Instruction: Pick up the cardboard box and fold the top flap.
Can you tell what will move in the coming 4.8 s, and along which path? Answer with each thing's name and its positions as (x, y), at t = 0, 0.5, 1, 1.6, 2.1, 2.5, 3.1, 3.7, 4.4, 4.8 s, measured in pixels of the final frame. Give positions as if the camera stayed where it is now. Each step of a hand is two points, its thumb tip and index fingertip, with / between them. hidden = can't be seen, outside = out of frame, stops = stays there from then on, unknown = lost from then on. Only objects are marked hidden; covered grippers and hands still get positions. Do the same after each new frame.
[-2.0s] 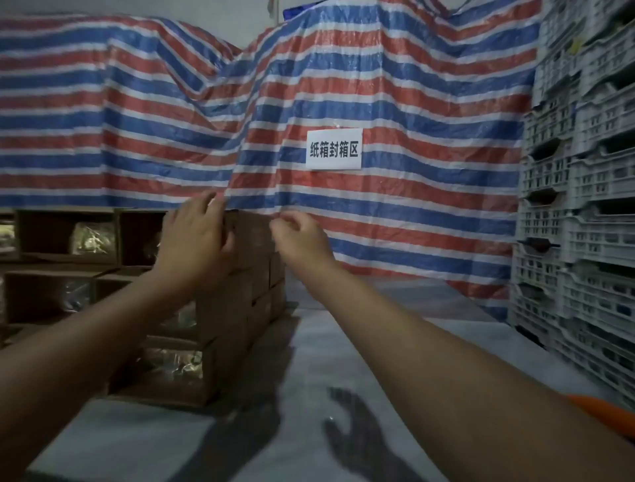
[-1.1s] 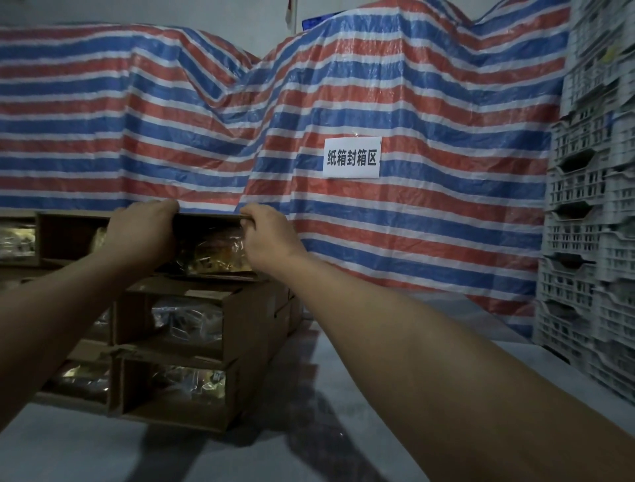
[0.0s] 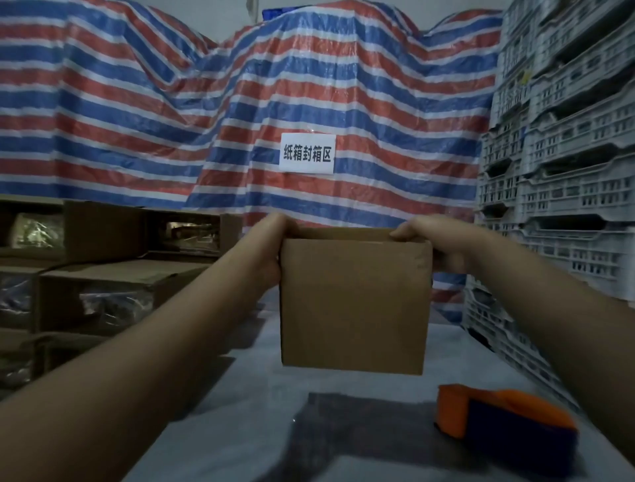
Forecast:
brown cardboard box: (355, 301) (344, 367) (342, 371) (344, 376) (345, 378) (342, 376) (344, 374) (344, 382) stops
left hand: (304, 235)/(315, 231) (302, 297)/(311, 293) (290, 302)/(308, 315) (288, 303)/(311, 324) (289, 304)/(293, 302) (308, 321)/(314, 313) (306, 309)/(313, 319) (305, 314)/(319, 329) (302, 322)/(307, 315) (296, 322)/(301, 335)
right hand: (392, 236)/(398, 245) (385, 300)/(381, 311) (404, 296)/(373, 314) (394, 306)/(373, 314) (352, 322)/(350, 316) (378, 282)/(368, 287) (407, 306)/(380, 342) (397, 323)/(381, 328) (390, 333)/(378, 315) (389, 335)/(378, 329)

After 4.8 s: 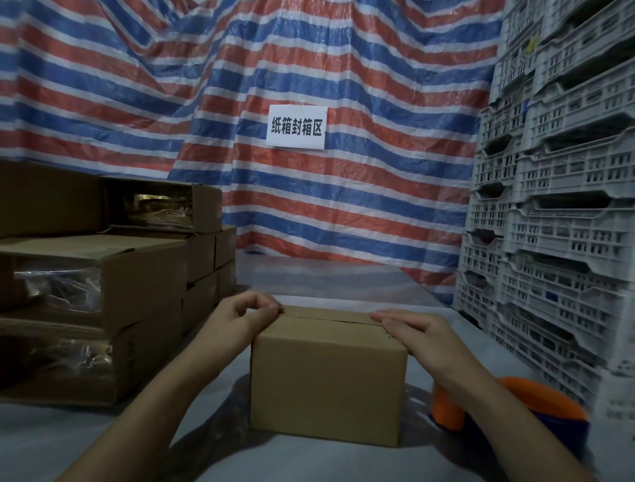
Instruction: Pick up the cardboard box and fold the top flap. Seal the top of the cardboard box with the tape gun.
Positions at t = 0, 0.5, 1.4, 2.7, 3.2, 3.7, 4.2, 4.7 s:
orange and blue tape gun: (516, 415) (516, 415) (484, 370) (348, 277) (364, 276) (368, 275) (349, 288) (344, 292)
left hand: (276, 304)/(281, 318) (368, 320)/(369, 309) (344, 280)/(351, 300) (302, 258)/(307, 270) (291, 280)/(293, 277) (264, 268)/(261, 271) (230, 288)/(232, 307) (252, 336)/(251, 351)
right hand: (381, 318)/(368, 311) (378, 314)/(366, 310) (465, 346)/(506, 383) (326, 220)/(344, 261) (336, 223)/(355, 257) (344, 224)/(359, 260) (306, 243)/(335, 270) (301, 252)/(330, 274)

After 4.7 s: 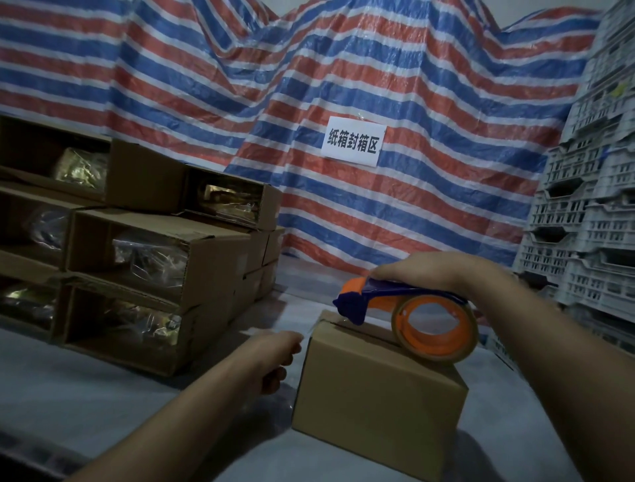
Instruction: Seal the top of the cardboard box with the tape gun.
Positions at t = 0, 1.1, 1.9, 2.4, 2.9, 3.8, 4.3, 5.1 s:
orange and blue tape gun: (412, 316) (463, 324) (475, 351) (531, 381) (547, 375) (536, 452) (578, 466) (578, 466)
left hand: (301, 339)/(299, 353) (330, 314)/(328, 326) (410, 357)/(389, 322) (443, 375)/(389, 360) (476, 393)/(458, 342) (476, 393)/(457, 347) (470, 375)/(459, 352) (334, 368)/(335, 331)
right hand: (364, 266)/(390, 294) (409, 275)/(435, 301) (426, 295)/(457, 326) (475, 322)/(505, 351) (496, 315)/(502, 335) (504, 422)/(565, 455) (451, 355)/(433, 346) (431, 382)/(427, 349)

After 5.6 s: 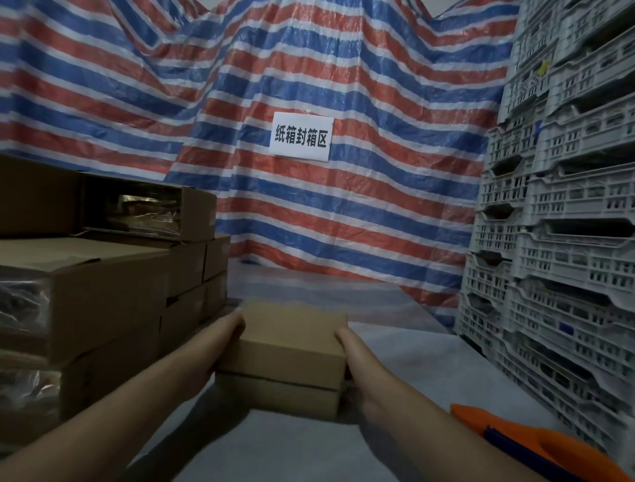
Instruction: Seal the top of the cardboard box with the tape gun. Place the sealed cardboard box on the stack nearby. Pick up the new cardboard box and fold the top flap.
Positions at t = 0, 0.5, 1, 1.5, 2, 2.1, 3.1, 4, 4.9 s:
brown cardboard box: (283, 358) (279, 313) (277, 304) (270, 297) stops
brown cardboard box: (36, 196) (36, 196) (36, 196) (36, 196) (36, 196) (36, 196) outside (82, 169) (336, 333)
left hand: (248, 318)/(247, 331) (247, 285)/(250, 298) (243, 279)/(242, 290) (238, 274)/(234, 293) (275, 295)/(271, 329) (271, 312)/(263, 366) outside outside (288, 237)/(311, 259)
right hand: (330, 327)/(315, 351) (306, 294)/(302, 308) (301, 285)/(297, 300) (314, 282)/(309, 300) (308, 290)/(303, 310) (296, 303)/(297, 329) outside (73, 72)/(89, 96) (409, 280)/(415, 293)

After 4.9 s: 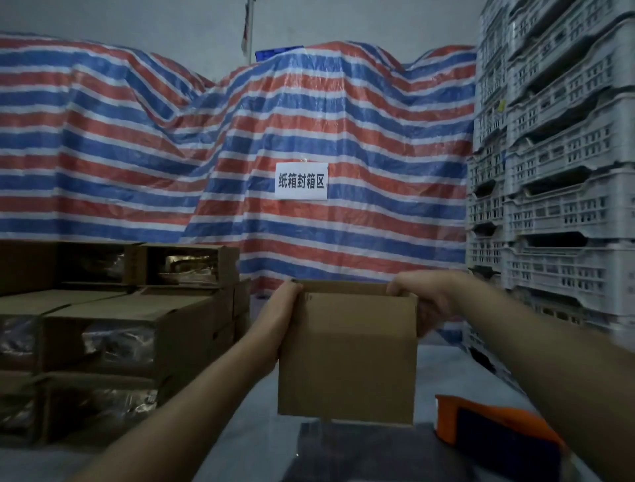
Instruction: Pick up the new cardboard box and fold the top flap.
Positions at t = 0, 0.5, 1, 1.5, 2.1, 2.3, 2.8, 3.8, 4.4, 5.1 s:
brown cardboard box: (347, 353) (348, 409) (351, 410) (350, 412) (349, 411) (349, 411) (347, 409) (349, 417) (348, 418) (349, 422)
left hand: (302, 283)/(319, 296) (305, 340)/(315, 339) (304, 336)/(308, 329) (300, 349)/(307, 339) (300, 362)/(310, 341) (297, 367)/(306, 339) (304, 357)/(313, 338) (305, 355)/(316, 354) (305, 363)/(289, 321) (321, 358)/(329, 358)
right hand: (391, 304)/(396, 313) (396, 351)/(395, 367) (369, 334)/(367, 337) (357, 352)/(356, 334) (401, 313)/(395, 318) (413, 351)/(404, 345) (415, 349)/(399, 339) (400, 360)/(382, 371) (390, 373)/(401, 337) (395, 370)/(373, 367)

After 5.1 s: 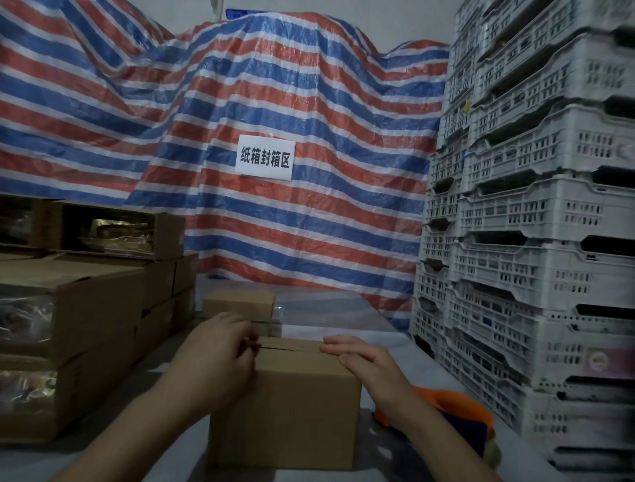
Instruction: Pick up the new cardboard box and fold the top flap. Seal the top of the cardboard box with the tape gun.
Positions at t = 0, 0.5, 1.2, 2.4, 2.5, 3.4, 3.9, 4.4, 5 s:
orange and blue tape gun: (446, 420) (446, 420) (411, 414) (293, 302) (283, 303) (269, 306) (306, 312) (276, 323) (272, 326)
left hand: (260, 338)/(270, 338) (324, 364)/(317, 337) (323, 364)/(309, 348) (244, 282)/(274, 312) (229, 272)/(269, 310) (241, 291)/(243, 300) (222, 310)/(224, 313) (196, 326)/(196, 346) (214, 357)/(213, 382)
right hand: (339, 352)/(316, 348) (339, 338)/(324, 329) (391, 411)/(412, 407) (310, 248)/(305, 292) (299, 248)/(300, 293) (269, 251)/(282, 290) (293, 260)/(308, 292) (258, 278)/(284, 299) (252, 286)/(278, 304)

